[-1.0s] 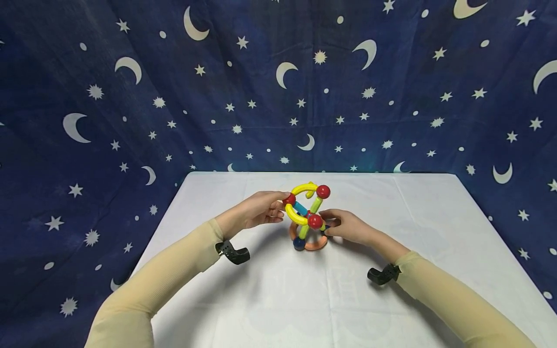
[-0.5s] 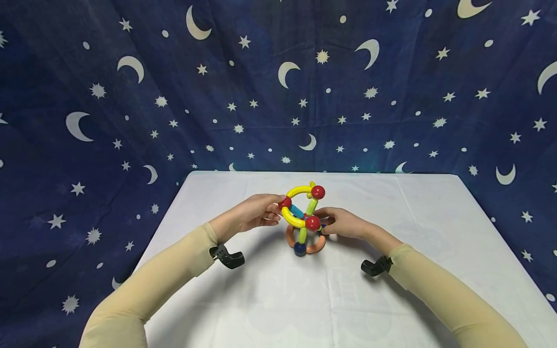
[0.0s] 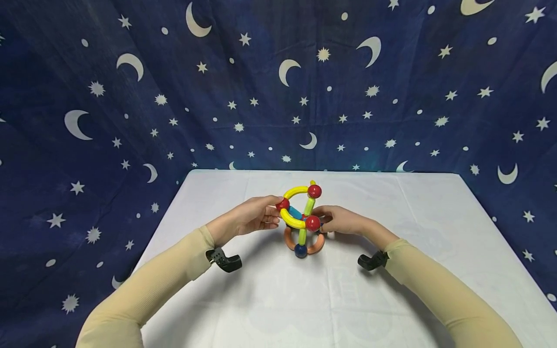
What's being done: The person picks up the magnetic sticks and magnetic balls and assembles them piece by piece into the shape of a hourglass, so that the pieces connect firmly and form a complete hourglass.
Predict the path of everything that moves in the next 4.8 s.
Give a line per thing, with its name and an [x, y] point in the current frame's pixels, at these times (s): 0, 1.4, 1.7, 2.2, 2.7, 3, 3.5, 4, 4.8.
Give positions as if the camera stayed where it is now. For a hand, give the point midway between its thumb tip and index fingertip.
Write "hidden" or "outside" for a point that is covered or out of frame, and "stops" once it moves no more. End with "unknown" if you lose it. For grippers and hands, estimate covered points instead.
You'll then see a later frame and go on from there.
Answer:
yellow curved magnetic stick: [312, 185] [312, 185] [315, 185] [318, 192] [342, 206] [360, 217] [363, 219] [363, 219] [358, 219]
right hand: [317, 223] [322, 187] [321, 187] [322, 192] [344, 205] [360, 215] [365, 218] [365, 220] [361, 220]

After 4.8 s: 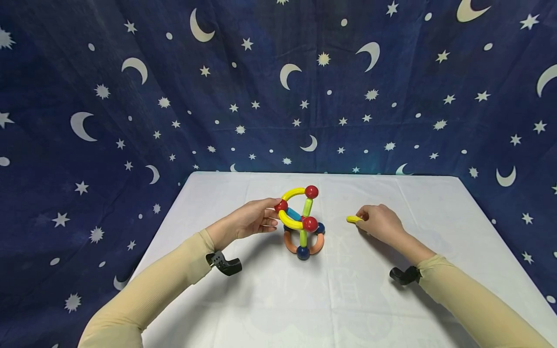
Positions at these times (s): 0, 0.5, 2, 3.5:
yellow curved magnetic stick: [357, 219] [349, 214] [327, 213] [323, 206]
right hand: [361, 221] [351, 215] [327, 213] [323, 204]

